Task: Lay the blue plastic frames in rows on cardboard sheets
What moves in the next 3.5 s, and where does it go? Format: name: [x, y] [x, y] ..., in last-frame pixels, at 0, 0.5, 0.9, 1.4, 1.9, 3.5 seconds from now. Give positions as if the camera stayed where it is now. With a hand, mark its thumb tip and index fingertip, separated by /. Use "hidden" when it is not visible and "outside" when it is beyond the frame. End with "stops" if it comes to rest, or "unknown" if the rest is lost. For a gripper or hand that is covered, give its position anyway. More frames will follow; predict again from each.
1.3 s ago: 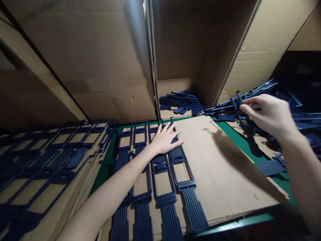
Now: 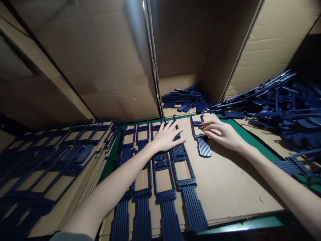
blue plastic frame with ribbed paddle: [200, 136] [197, 136] [189, 133] stops
right hand: [206, 132]/[204, 134] [201, 136]/[203, 139] [196, 143]/[193, 138] [195, 145]/[190, 137] [198, 146]/[193, 139] [218, 120]/[217, 120]

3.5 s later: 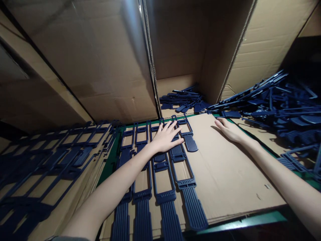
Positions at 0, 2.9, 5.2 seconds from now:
right hand: [215, 121]/[215, 120] [264, 158]/[270, 152] unknown

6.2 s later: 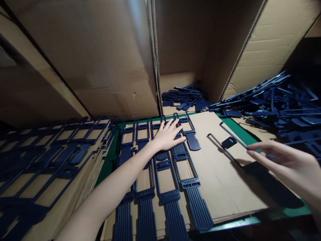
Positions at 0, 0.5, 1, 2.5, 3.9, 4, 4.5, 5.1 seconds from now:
blue plastic frame with ribbed paddle: [251, 166] [235, 165] [242, 173] [234, 181] [214, 181] [214, 180] [216, 174] [206, 177]
right hand: [251, 155]/[250, 150] [229, 166]/[229, 165] [242, 161]/[241, 158] [234, 169]/[234, 169] [214, 163]/[213, 159] [213, 162]/[212, 158] [216, 158]/[214, 154] [209, 160]/[207, 157]

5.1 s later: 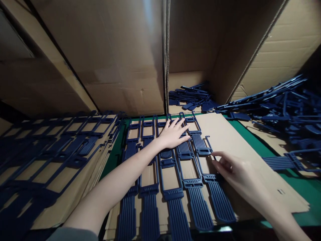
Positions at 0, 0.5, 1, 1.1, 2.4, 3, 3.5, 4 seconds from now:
right hand: [214, 161]/[212, 158] [216, 160]/[209, 158] [205, 173]/[198, 152] [205, 171]/[199, 150] [208, 161]/[201, 151] [208, 162]/[202, 148] stops

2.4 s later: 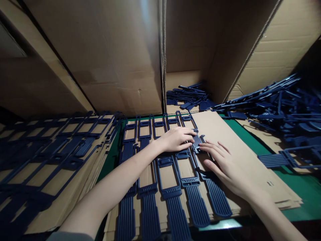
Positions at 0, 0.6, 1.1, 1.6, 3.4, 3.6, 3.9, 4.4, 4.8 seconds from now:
blue plastic frame with ribbed paddle: [287, 159] [287, 159] [287, 159] [287, 159] hidden hidden [240, 129] [217, 136] [215, 132]
left hand: [193, 144]/[195, 145] [192, 146]/[193, 146] [192, 144]/[192, 146] [191, 143]/[195, 136] stops

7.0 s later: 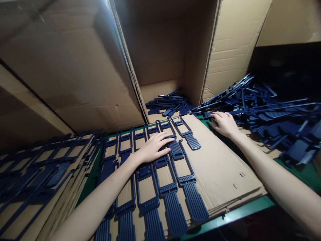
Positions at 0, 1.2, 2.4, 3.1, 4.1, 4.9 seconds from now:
blue plastic frame with ribbed paddle: hidden hidden hidden [207, 108] [199, 120] [212, 145]
right hand: [212, 122]/[209, 116] [215, 97]/[213, 98] [201, 113]/[199, 115] [206, 101]/[208, 102] [199, 104]/[199, 106] [199, 127]/[199, 127]

